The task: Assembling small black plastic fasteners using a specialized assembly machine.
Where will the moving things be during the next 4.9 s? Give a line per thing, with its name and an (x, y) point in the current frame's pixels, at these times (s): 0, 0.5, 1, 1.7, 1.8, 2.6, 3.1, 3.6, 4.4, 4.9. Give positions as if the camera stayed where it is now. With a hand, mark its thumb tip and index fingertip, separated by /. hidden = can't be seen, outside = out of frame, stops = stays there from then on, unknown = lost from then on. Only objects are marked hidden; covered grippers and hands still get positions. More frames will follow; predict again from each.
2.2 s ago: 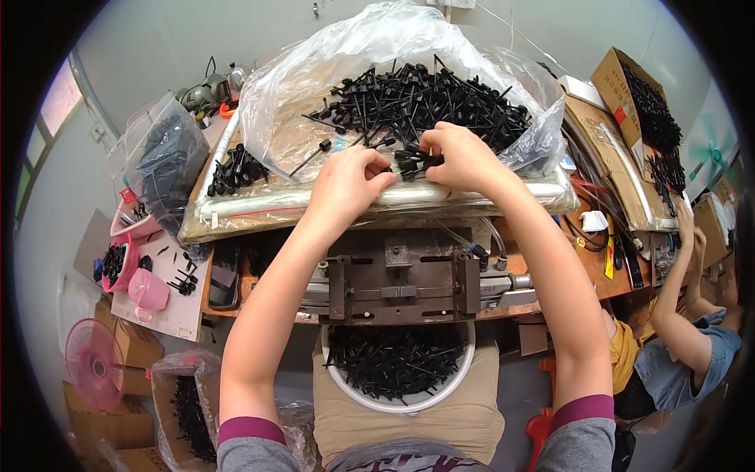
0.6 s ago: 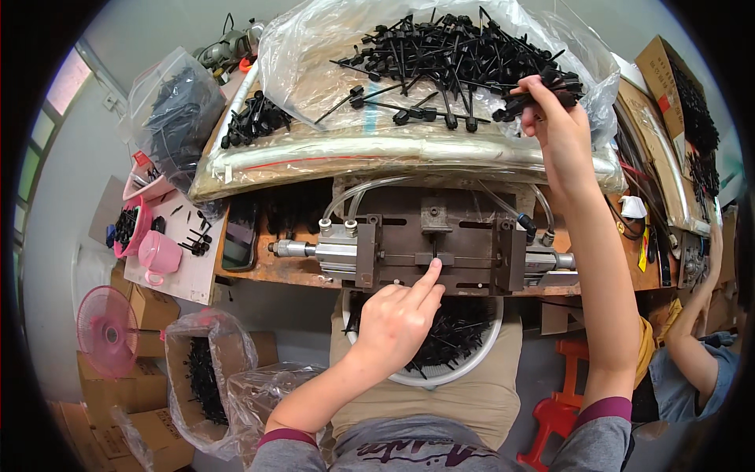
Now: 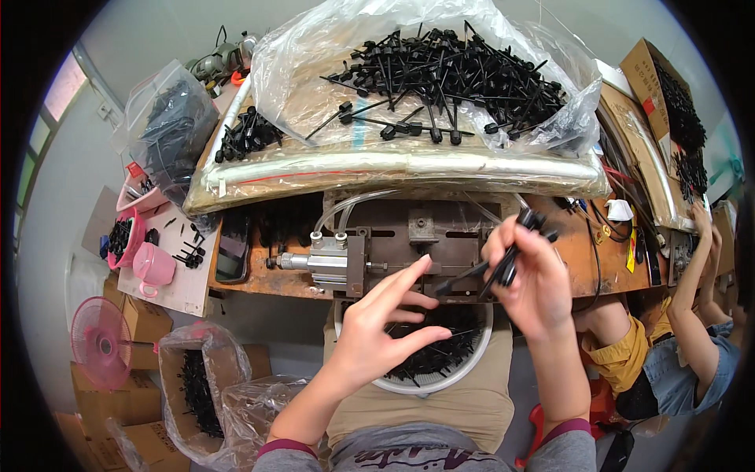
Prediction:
bunch of black plastic fasteners: (510, 254) (540, 268) (517, 317) (487, 336) (506, 325) (504, 308) (507, 312) (533, 328) hidden hidden
black plastic fastener: hidden hidden hidden (441, 287) (425, 277) (425, 261) hidden hidden hidden hidden
black plastic fastener: hidden hidden hidden hidden hidden hidden (429, 306) (426, 258) hidden hidden
black plastic fastener: hidden hidden hidden hidden hidden hidden hidden hidden (435, 292) (426, 259)
black plastic fastener: hidden hidden hidden hidden hidden hidden hidden hidden (475, 346) (490, 333)
left hand: (438, 328)/(432, 268) (422, 325)/(423, 307) (422, 316)/(425, 301) (437, 341)/(441, 322) (425, 333)/(427, 313) (441, 331)/(443, 307) (433, 350)/(433, 323) (423, 316)/(425, 301) (436, 347)/(437, 325) (425, 315)/(426, 300)
right hand: (522, 226)/(511, 239) (523, 264)/(515, 257) (499, 303)/(499, 287) (475, 319)/(473, 303) (486, 307)/(487, 295) (514, 294)/(498, 305) (508, 302)/(489, 288) (498, 320)/(495, 306) (470, 316)/(473, 305) (453, 350)/(491, 307)

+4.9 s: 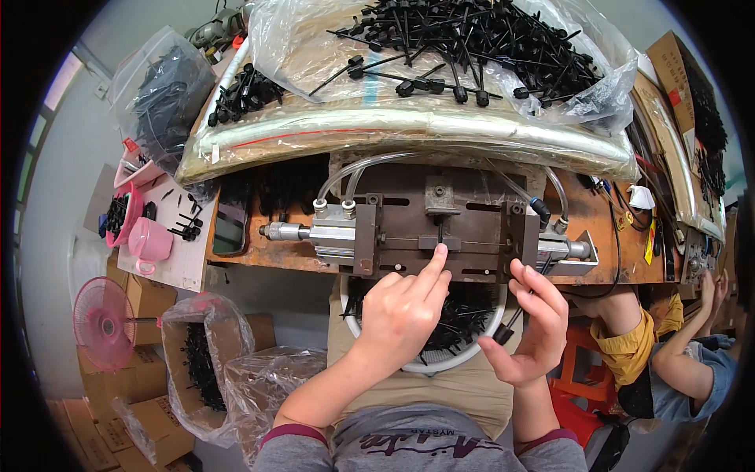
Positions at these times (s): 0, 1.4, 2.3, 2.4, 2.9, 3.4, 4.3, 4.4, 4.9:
black plastic fastener: (511, 322) (447, 352) (443, 344) (442, 344) (442, 320) (440, 229) (439, 255) hidden hidden
black plastic fastener: hidden hidden hidden hidden hidden hidden (426, 94) (416, 96) (478, 250)
left hand: (438, 294)/(440, 277) (424, 288)/(439, 290) (431, 295)/(444, 298) (430, 296)/(444, 300) (434, 304)/(447, 301) (409, 314)/(418, 295) (427, 104)/(407, 87) (418, 102)/(405, 82) (479, 292)/(491, 250)
right hand: (469, 337)/(514, 293) (437, 396)/(456, 373) (434, 386)/(449, 365) (433, 384)/(449, 364) (435, 365)/(447, 343) (440, 294)/(441, 281) (431, 316)/(441, 293) (432, 324)/(443, 302) (446, 309)/(508, 289)

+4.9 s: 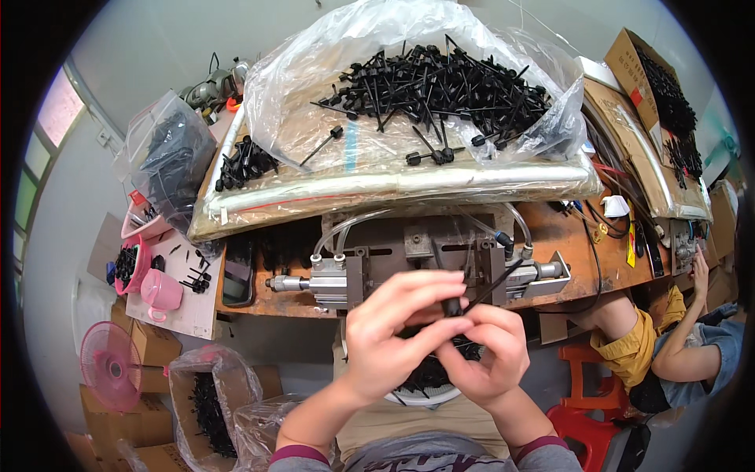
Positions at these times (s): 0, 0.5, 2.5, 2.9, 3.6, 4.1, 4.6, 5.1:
black plastic fastener: (446, 283) (387, 289) (434, 354) (419, 359) (363, 332) (334, 319) hidden hidden
black plastic fastener: (491, 289) (446, 276) hidden (475, 282) (420, 277) hidden hidden hidden
left hand: (453, 318)/(456, 282) (407, 339)/(403, 310) (439, 359)/(451, 355) (421, 358)/(439, 359) (371, 348)/(383, 345) (344, 335)/(364, 332) (306, 329)/(320, 315) (198, 260)/(189, 233)
right hand: (428, 336)/(473, 311) (430, 339)/(432, 325) (447, 375)/(460, 351) (474, 320)/(477, 301) (428, 336)/(426, 320) (407, 325)/(413, 319) (399, 383)/(402, 371) (414, 381)/(413, 362)

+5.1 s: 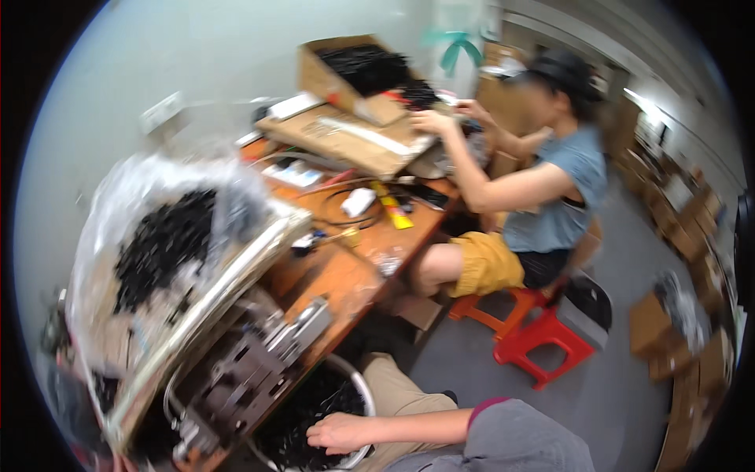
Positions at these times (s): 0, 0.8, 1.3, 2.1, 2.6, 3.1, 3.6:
black plastic fastener: hidden hidden hidden hidden (148, 316) (202, 340) (262, 392)
right hand: (333, 452)/(317, 441) (345, 462)/(339, 457) (350, 470)/(338, 464) (363, 470)/(350, 465) (348, 465)/(335, 458) (294, 435)/(282, 421) (290, 430)/(274, 410)

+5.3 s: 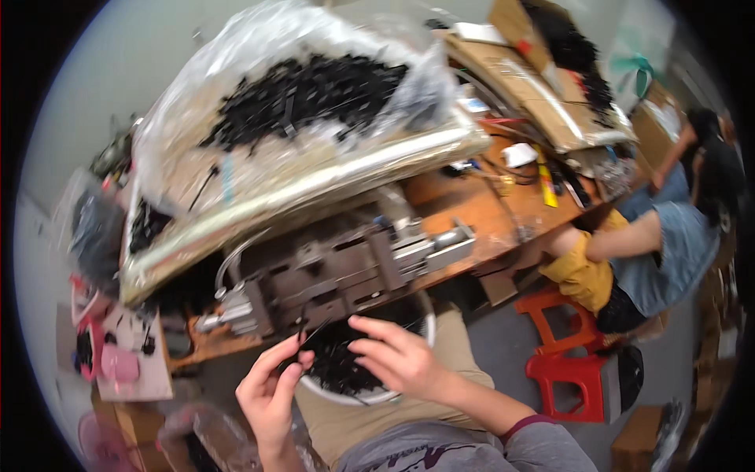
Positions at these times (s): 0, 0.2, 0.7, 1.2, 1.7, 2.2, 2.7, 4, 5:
black plastic fastener: (346, 301) (324, 296) (313, 281) (315, 282) hidden hidden hidden hidden hidden
black plastic fastener: (301, 327) (282, 336) (278, 330) (287, 329) (320, 327) (318, 290) (311, 288) hidden hidden
black plastic fastener: hidden (291, 343) (285, 345) (294, 343) (325, 336) (368, 314) (362, 322) (373, 355) (358, 362)
left hand: (293, 367)/(289, 344) (283, 371)/(277, 350) (279, 366)/(273, 340) (286, 364)/(279, 337) (326, 369)/(314, 337) (340, 340)/(332, 324) (334, 335)/(327, 320) (370, 395)/(371, 381) (360, 395)/(362, 381)
right hand: (363, 360)/(357, 343) (354, 349)/(344, 334) (346, 335)/(334, 319) (348, 334)/(333, 319) (328, 373)/(319, 355) (368, 352)/(366, 335) (367, 358)/(364, 343) (382, 322)/(362, 327) (363, 328)/(348, 333)

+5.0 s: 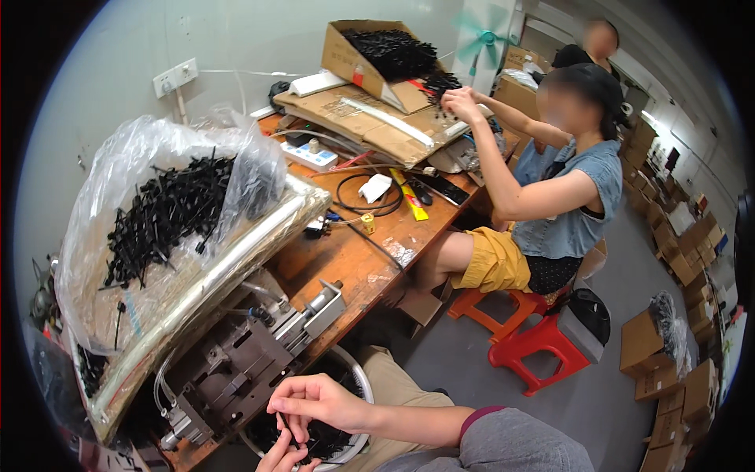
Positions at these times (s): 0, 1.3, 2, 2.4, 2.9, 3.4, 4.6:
black plastic fastener: (289, 432) (293, 422) (237, 374) (235, 372) hidden hidden hidden
handful of black plastic fasteners: hidden hidden hidden hidden (151, 224) (159, 238) (186, 260)
left hand: (306, 458)/(299, 447) (314, 454)/(298, 440) (274, 410)/(260, 402) (273, 410)/(261, 403) (317, 445)/(302, 435) (310, 450)/(293, 435) (309, 449)/(292, 435)
right hand: (278, 402)/(271, 411) (286, 409)/(283, 413) (304, 407)/(301, 406) (241, 318)/(239, 315) (152, 248)/(144, 210) (171, 247)/(154, 226) (205, 262)/(194, 243)

